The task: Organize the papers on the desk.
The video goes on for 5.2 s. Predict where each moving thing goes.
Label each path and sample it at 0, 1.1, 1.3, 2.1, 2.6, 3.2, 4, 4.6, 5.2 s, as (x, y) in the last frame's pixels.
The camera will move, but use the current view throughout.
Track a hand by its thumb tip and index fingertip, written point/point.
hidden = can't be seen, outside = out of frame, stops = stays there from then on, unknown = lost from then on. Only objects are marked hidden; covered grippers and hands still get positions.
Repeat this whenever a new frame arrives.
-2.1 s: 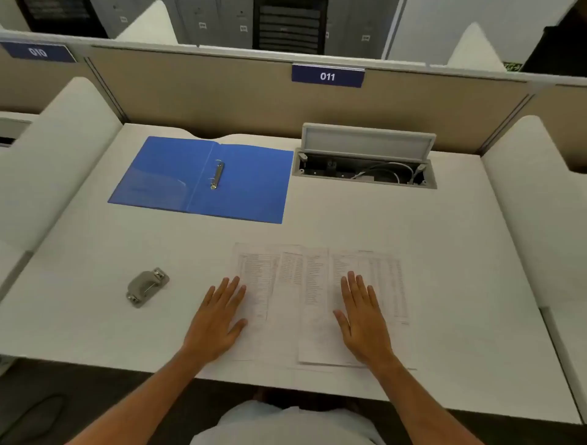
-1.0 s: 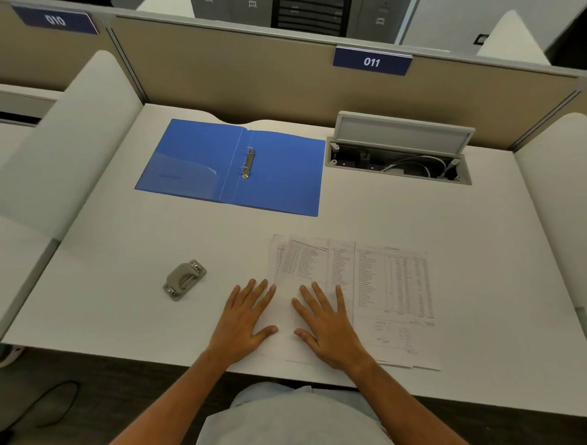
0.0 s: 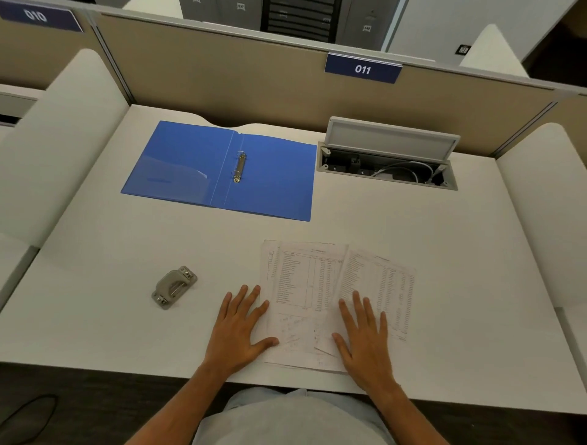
stack of printed paper sheets: (330, 305) (315, 311) (312, 309) (346, 275) (339, 285) (334, 293) (340, 294) (335, 297) (330, 308)
left hand: (277, 338)/(266, 300) (291, 294)/(282, 286) (294, 291)/(294, 281) (313, 271)/(309, 252) (316, 295)/(318, 283) (314, 299)/(307, 281) (314, 291)/(306, 282) (310, 280)/(303, 270) (289, 256)/(270, 210)
right hand: (336, 333)/(346, 302) (352, 320)/(359, 310) (355, 320)/(359, 312) (377, 275)/(391, 256) (351, 294)/(363, 280) (349, 301)/(359, 287) (363, 301)/(367, 299) (369, 300)/(366, 289) (363, 288)/(356, 283)

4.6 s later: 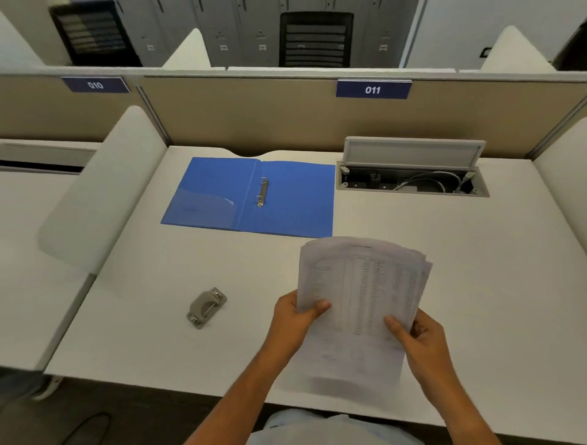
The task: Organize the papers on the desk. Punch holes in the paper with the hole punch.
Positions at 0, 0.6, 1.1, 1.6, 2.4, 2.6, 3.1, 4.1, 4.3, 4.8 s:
stack of printed paper sheets: (356, 314) (350, 325) (356, 308) (374, 305) (365, 327) (370, 328) (375, 327) (382, 322) (387, 327) (396, 346)
grey hole punch: (206, 307) (206, 307) (206, 307) (206, 307) (206, 307) (206, 307) (206, 307) (288, 295) (296, 301) (301, 322)
left hand: (328, 297)/(322, 287) (304, 274)/(285, 231) (315, 272)/(317, 273) (317, 296)/(321, 284) (313, 311)/(314, 299) (309, 296)/(316, 297) (268, 277)/(254, 251) (285, 280)/(281, 264) (292, 284)/(289, 267) (295, 303)/(295, 284)
right hand: (391, 316)/(387, 304) (383, 304)/(374, 298) (427, 302)/(437, 285) (407, 324)/(423, 311) (417, 338)/(424, 322) (410, 324)/(416, 291) (403, 308)/(398, 322) (413, 318)/(413, 310) (419, 320)/(418, 310) (430, 336)/(429, 325)

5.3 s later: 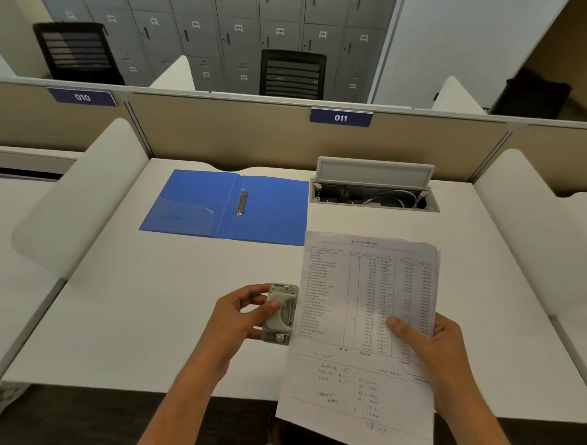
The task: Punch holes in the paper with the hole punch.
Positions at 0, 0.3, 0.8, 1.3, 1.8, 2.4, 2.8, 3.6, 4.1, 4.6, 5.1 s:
stack of printed paper sheets: (363, 332) (363, 337) (358, 333) (349, 323) (364, 324) (366, 331) (365, 338) (360, 336) (361, 331) (358, 321) (358, 313)
grey hole punch: (281, 313) (281, 318) (272, 320) (268, 315) (285, 314) (294, 316) (290, 319) (285, 312) (283, 309) (281, 295) (278, 288)
left hand: (277, 300)/(274, 284) (278, 306)/(274, 288) (265, 305)/(266, 290) (264, 299)/(265, 288) (281, 298)/(281, 287) (293, 297)/(291, 288) (289, 297)/(290, 296) (286, 287)/(289, 294) (283, 282)/(286, 296) (273, 278)/(271, 280) (270, 271)/(266, 274)
right hand: (390, 322)/(391, 314) (392, 328)/(393, 322) (383, 319)/(382, 311) (375, 306)/(372, 296) (388, 304)/(387, 295) (392, 307)/(393, 294) (384, 328)/(386, 299) (377, 337)/(382, 297) (379, 338)/(381, 293) (374, 327)/(391, 285) (372, 317)/(390, 275)

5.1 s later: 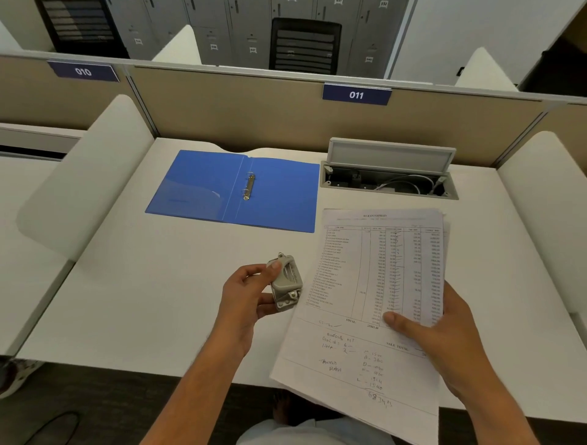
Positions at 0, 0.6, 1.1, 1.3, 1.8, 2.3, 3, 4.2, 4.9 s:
stack of printed paper sheets: (371, 314) (372, 310) (366, 311) (368, 310) (362, 310) (353, 314) (362, 313) (369, 315) (371, 316)
grey hole punch: (285, 282) (278, 281) (282, 291) (280, 287) (282, 288) (284, 290) (287, 295) stops
left hand: (277, 264)/(273, 265) (268, 264)/(269, 266) (277, 276)/(266, 270) (277, 272)/(262, 265) (278, 273)/(264, 265) (288, 278)/(270, 267) (288, 283)/(277, 268) (286, 275)/(284, 269) (287, 273)/(288, 269)
right hand: (385, 318)/(407, 274) (383, 318)/(402, 284) (375, 319)/(398, 288) (377, 312)/(399, 284) (372, 317)/(392, 287) (363, 318)/(383, 286) (376, 322)/(391, 287) (385, 317)/(397, 282) (389, 319)/(399, 281)

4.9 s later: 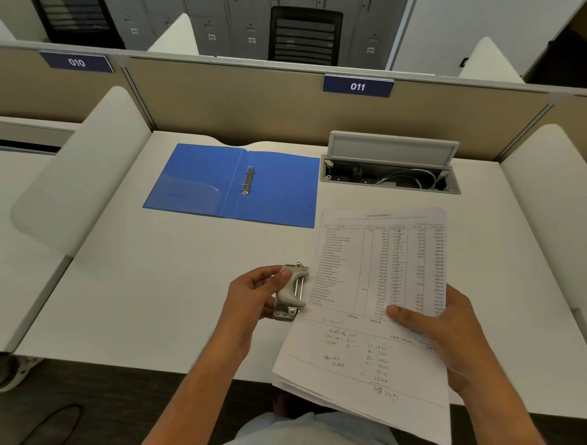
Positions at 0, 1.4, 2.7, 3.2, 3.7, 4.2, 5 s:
stack of printed paper sheets: (371, 314) (354, 311) (326, 307) (327, 306) (337, 296) stops
grey hole punch: (290, 293) hidden (250, 301) (262, 290) (269, 284) (274, 287) (278, 288)
left hand: (286, 271)/(287, 266) (283, 269)/(276, 266) (250, 295)/(237, 294) (268, 290)/(254, 278) (275, 283)/(262, 260) (279, 279)/(270, 261) (278, 270)/(273, 265)
right hand: (390, 317)/(400, 279) (364, 323)/(374, 300) (343, 303)/(346, 294) (345, 295)/(346, 286) (356, 284)/(357, 276) (358, 284)/(359, 276) (360, 287)/(363, 276)

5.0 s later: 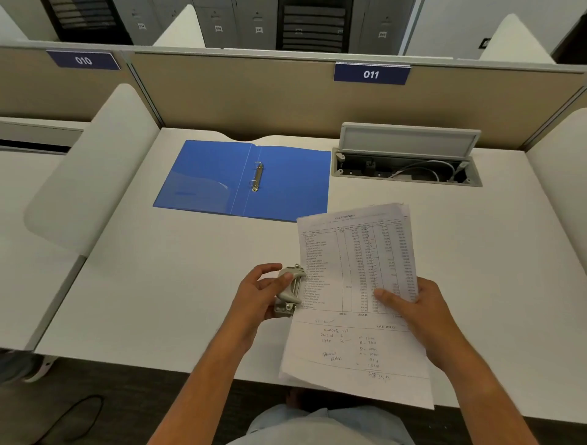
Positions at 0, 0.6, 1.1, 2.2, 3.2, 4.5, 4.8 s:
stack of printed paper sheets: (355, 301) (371, 293) (381, 288) (383, 290) (387, 317) (405, 327) (403, 329)
grey hole punch: (290, 291) (295, 278) (299, 278) (303, 265) (324, 266) (337, 282) (343, 289)
left hand: (290, 273)/(284, 267) (308, 311)/(293, 269) (310, 313)/(299, 267) (330, 295)/(308, 253) (341, 304)/(330, 252) (344, 320)/(349, 270) (369, 323)/(354, 271)
right hand: (376, 290)/(379, 279) (390, 301)/(393, 265) (398, 297)/(399, 260) (396, 292)/(411, 261) (347, 239)/(350, 236) (357, 248)/(356, 243) (350, 252)/(351, 248)

